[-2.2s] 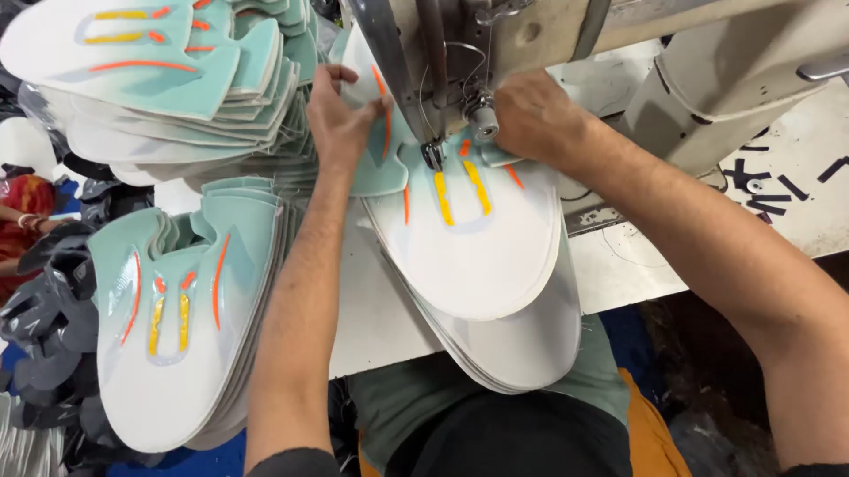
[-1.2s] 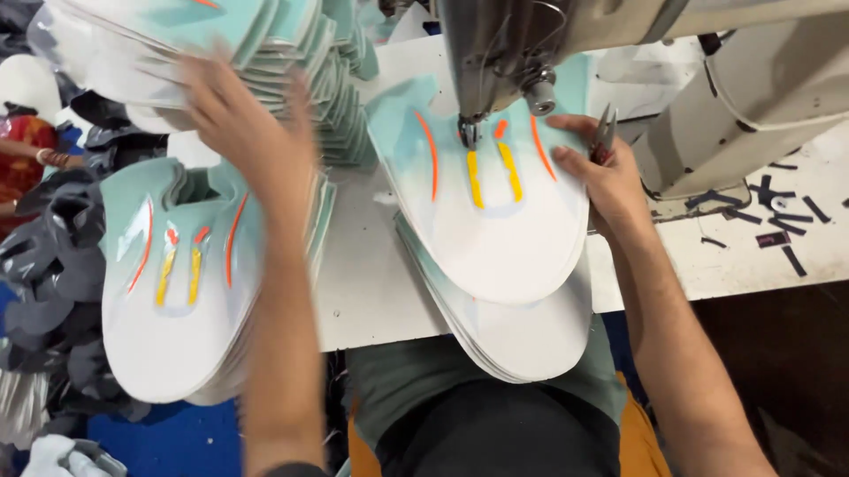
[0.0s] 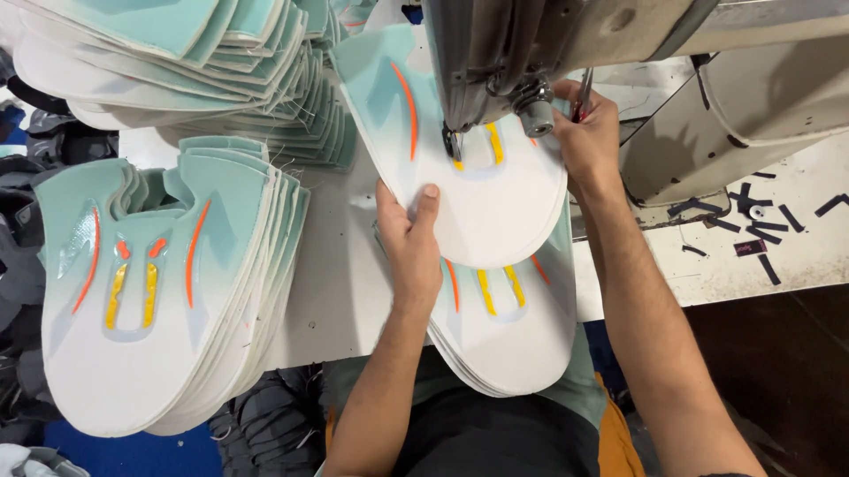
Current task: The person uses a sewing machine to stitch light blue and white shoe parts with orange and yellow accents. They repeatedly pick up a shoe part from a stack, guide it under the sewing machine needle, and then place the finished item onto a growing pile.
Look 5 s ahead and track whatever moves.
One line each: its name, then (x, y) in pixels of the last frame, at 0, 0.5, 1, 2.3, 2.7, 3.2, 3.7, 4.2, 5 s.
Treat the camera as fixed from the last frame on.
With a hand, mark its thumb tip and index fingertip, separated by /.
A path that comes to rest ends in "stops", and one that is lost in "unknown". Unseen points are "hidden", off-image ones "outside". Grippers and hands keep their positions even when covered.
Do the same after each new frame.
light blue and white shoe upper: (475, 152) (489, 152) (499, 149) (476, 160) (467, 135) stops
light blue and white shoe upper: (501, 294) (501, 294) (501, 294) (501, 294) (501, 294) (501, 294) (503, 296) (499, 280) (484, 207)
red-handled thread snips: (584, 98) (603, 199) (609, 209) (618, 163) (640, 230) (591, 319) (597, 320) (602, 255) (601, 175)
left hand: (433, 186)/(412, 158) (430, 210)/(420, 188) (437, 208)/(439, 190) (378, 203)/(362, 173) (330, 246)/(335, 222) (469, 348)/(429, 297) (461, 341)/(424, 294) (428, 271)/(429, 247) (409, 191)/(407, 175)
right hand: (545, 108)/(541, 92) (557, 185)/(563, 164) (587, 197)/(590, 160) (558, 170)/(561, 141) (608, 220)/(610, 201) (559, 308)/(561, 280) (560, 306)/(565, 274) (563, 260)/(562, 259) (553, 181)/(555, 175)

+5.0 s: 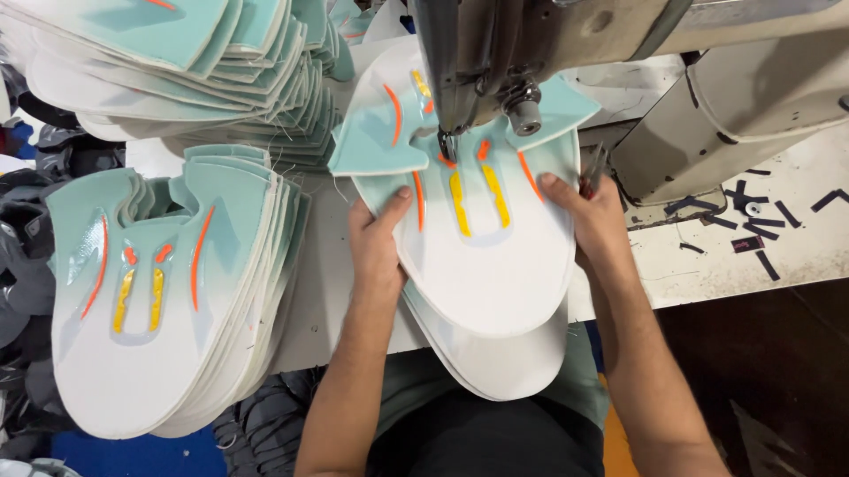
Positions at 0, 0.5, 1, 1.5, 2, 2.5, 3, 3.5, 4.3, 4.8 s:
light blue and white shoe upper: (427, 106) (415, 109) (396, 91) (155, 30) stops
light blue and white shoe upper: (479, 205) (490, 192) (490, 192) (490, 189) (477, 199) (475, 156) (488, 149) (493, 150) (487, 176) (467, 184)
red-handled thread snips: (593, 172) (597, 164) (601, 156) (604, 147) (589, 152) (579, 101) (604, 176) (610, 265) (513, 296) (584, 202)
left hand: (406, 192)/(405, 177) (388, 113)/(365, 71) (396, 78)/(379, 36) (223, 78)/(130, 39) (441, 263)/(429, 229) (437, 206)/(424, 178) (443, 217)/(434, 194) (435, 210)/(431, 190) (465, 268)/(458, 244) (383, 231)/(366, 205)
right hand: (546, 179)/(548, 174) (591, 53)/(604, 29) (489, 129)/(489, 83) (570, 147)/(590, 116) (542, 155)/(546, 137) (544, 110)/(542, 95) (561, 161)/(565, 141) (574, 246)/(565, 227) (522, 300)/(510, 237) (545, 210)/(556, 162)

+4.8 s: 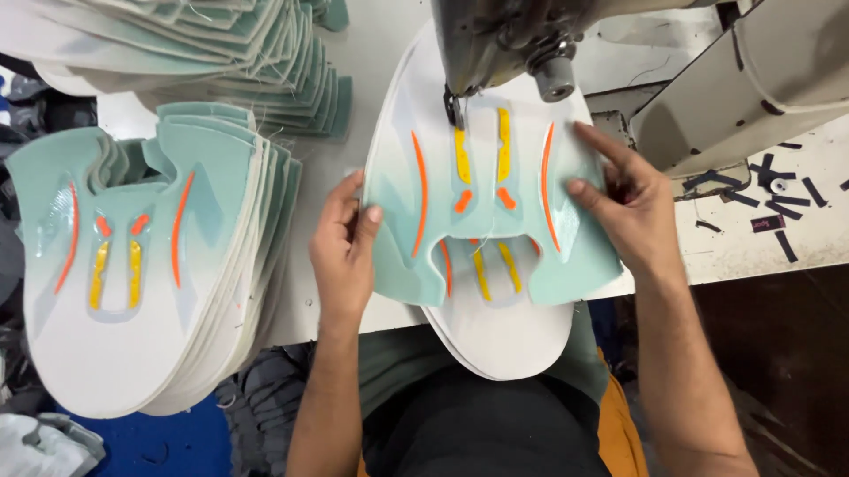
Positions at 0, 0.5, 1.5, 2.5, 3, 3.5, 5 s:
light blue and white shoe upper: (483, 156) (468, 124) (444, 95) (444, 95) (444, 95) (444, 95) (400, 36)
light blue and white shoe upper: (496, 276) (496, 276) (492, 290) (489, 260) (483, 231) (482, 183) (497, 178)
red-handled thread snips: (613, 179) (625, 142) (585, 302) (623, 246) (625, 213) (625, 158) hidden
left hand: (381, 206)/(362, 175) (368, 160)/(352, 134) (454, 329)/(398, 289) (411, 253)/(413, 229) (408, 226)/(409, 206) (405, 181)/(399, 155) outside
right hand: (566, 187)/(583, 131) (563, 141)/(574, 109) (561, 289)/(579, 259) (574, 256)/(561, 243) (569, 223)/(562, 214) (565, 170)/(564, 146) (520, 87)/(491, 78)

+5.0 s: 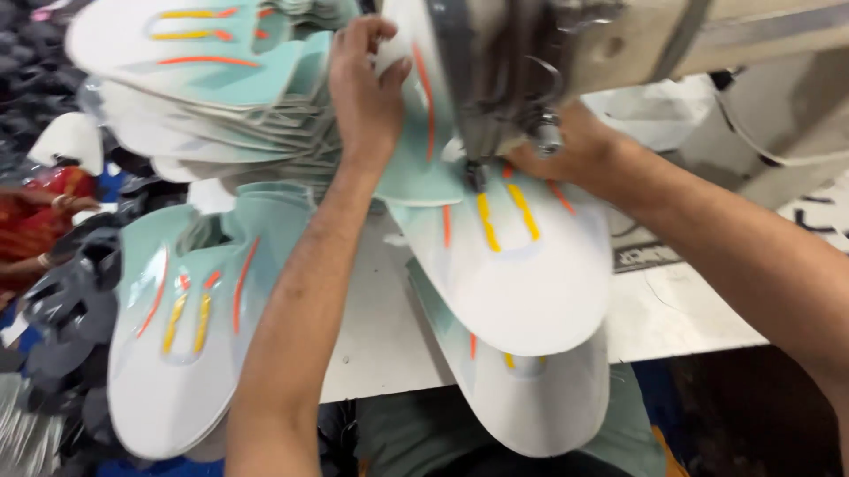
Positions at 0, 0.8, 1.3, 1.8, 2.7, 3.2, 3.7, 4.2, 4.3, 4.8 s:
light blue and white shoe upper: (418, 113) (204, 64) stops
light blue and white shoe upper: (505, 221) (490, 219) (487, 210) (483, 171) (499, 168) (499, 188) (483, 205) (477, 177) (475, 164) (474, 149)
light blue and white shoe upper: (528, 382) (528, 382) (528, 382) (528, 382) (528, 382) (528, 382) (528, 382) (528, 382) (528, 382) (507, 312)
red-handled thread snips: hidden (600, 162) (600, 158) (584, 121) (635, 267) (537, 292) (613, 227) (611, 164) (610, 147) (595, 331)
left hand: (406, 66)/(385, 32) (442, 277)/(412, 239) (452, 257)/(435, 229) (443, 204)/(430, 184) (450, 232)/(450, 215) (487, 277)/(472, 245) (401, 268)/(389, 249) (388, 210)/(378, 194) (385, 198)/(375, 182) (469, 342)/(425, 310)
right hand: (519, 145)/(494, 139) (548, 180)/(555, 161) (550, 172)/(558, 152) (542, 129)/(545, 127) (596, 236)/(592, 214) (526, 292)/(531, 237) (575, 234)/(588, 204) (561, 173)/(566, 166) (561, 159)/(565, 150) (570, 322)/(593, 284)

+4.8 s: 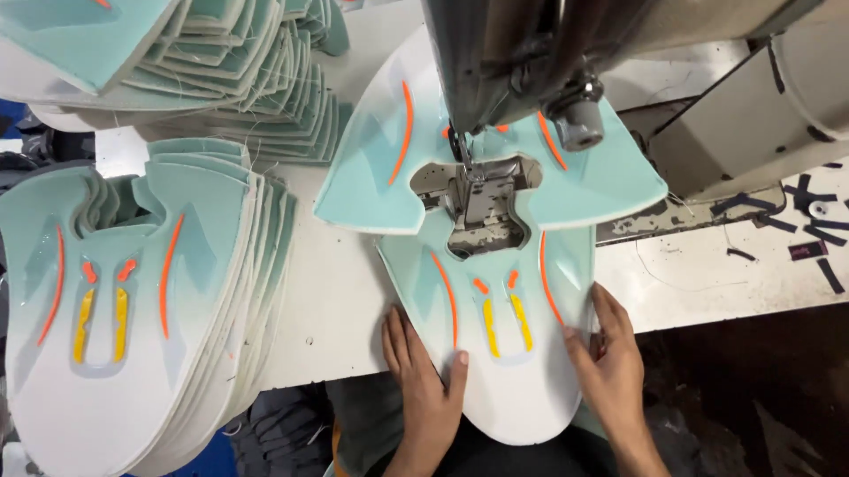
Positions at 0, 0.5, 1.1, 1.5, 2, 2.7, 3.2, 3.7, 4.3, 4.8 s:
light blue and white shoe upper: (478, 130) (478, 130) (478, 130) (478, 130) (389, 106) outside outside (98, 33) stops
light blue and white shoe upper: (507, 327) (503, 306) (497, 268) (496, 233) (505, 224) (505, 224) (504, 217) (494, 226) (489, 186) (488, 157)
red-handled thread snips: (597, 342) (642, 292) (644, 249) (676, 195) hidden hidden (627, 148) (623, 169) (609, 106) (602, 90)
left hand: (461, 354)/(411, 317) (440, 338)/(410, 273) (423, 267)/(406, 225) (396, 245)/(362, 212) (408, 122)/(366, 87) outside outside (459, 276)/(367, 232) (441, 225)/(397, 189) (438, 184)/(394, 148)
right hand: (571, 331)/(597, 289) (595, 294)/(604, 259) (584, 250)/(585, 216) (641, 189)/(622, 179) (572, 114)/(564, 118) (553, 115)/(558, 109) (568, 160)/(582, 122) (559, 161)/(580, 113) (563, 106)/(568, 101) (552, 90)/(566, 106)

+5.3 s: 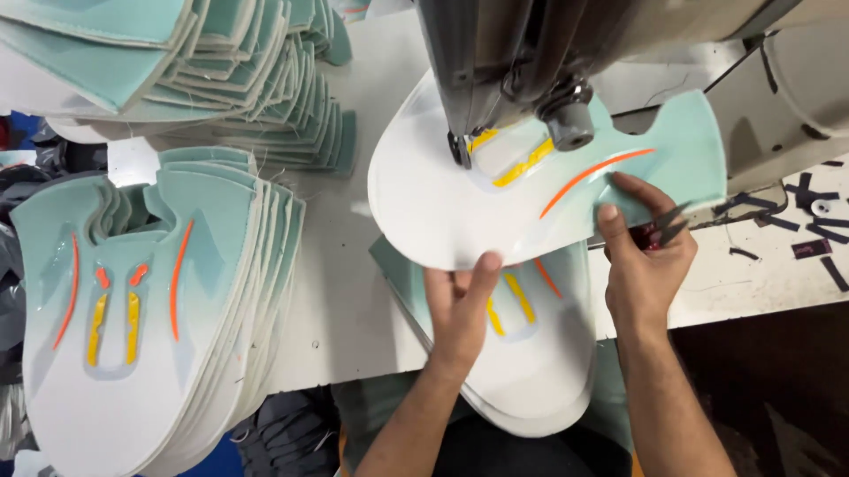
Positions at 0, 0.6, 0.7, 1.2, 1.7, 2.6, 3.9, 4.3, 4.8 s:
light blue and white shoe upper: (507, 152) (531, 156) (527, 165) (493, 206) (492, 188) (458, 136) (458, 136) (458, 136) (405, 94)
light blue and white shoe upper: (509, 310) (509, 310) (509, 310) (509, 310) (509, 310) (505, 310) (497, 253) (499, 215) (509, 201)
red-handled thread snips: (658, 231) (646, 249) (612, 277) (665, 308) (666, 214) (595, 344) (637, 264) (649, 203) hidden
left hand: (474, 255)/(453, 218) (440, 219)/(443, 199) (450, 234)/(444, 203) (395, 290)/(377, 259) (376, 241)/(360, 210) (484, 372)/(413, 322) (427, 271)/(425, 243) (415, 239)/(410, 209) (405, 68)/(359, 66)
right hand: (601, 208)/(618, 183) (600, 248)/(604, 198) (575, 273)/(579, 223) (637, 284)/(639, 250) (599, 209)/(602, 177) (574, 330)/(590, 290) (580, 261)/(585, 224) (629, 198)/(613, 184) (566, 124)/(597, 112)

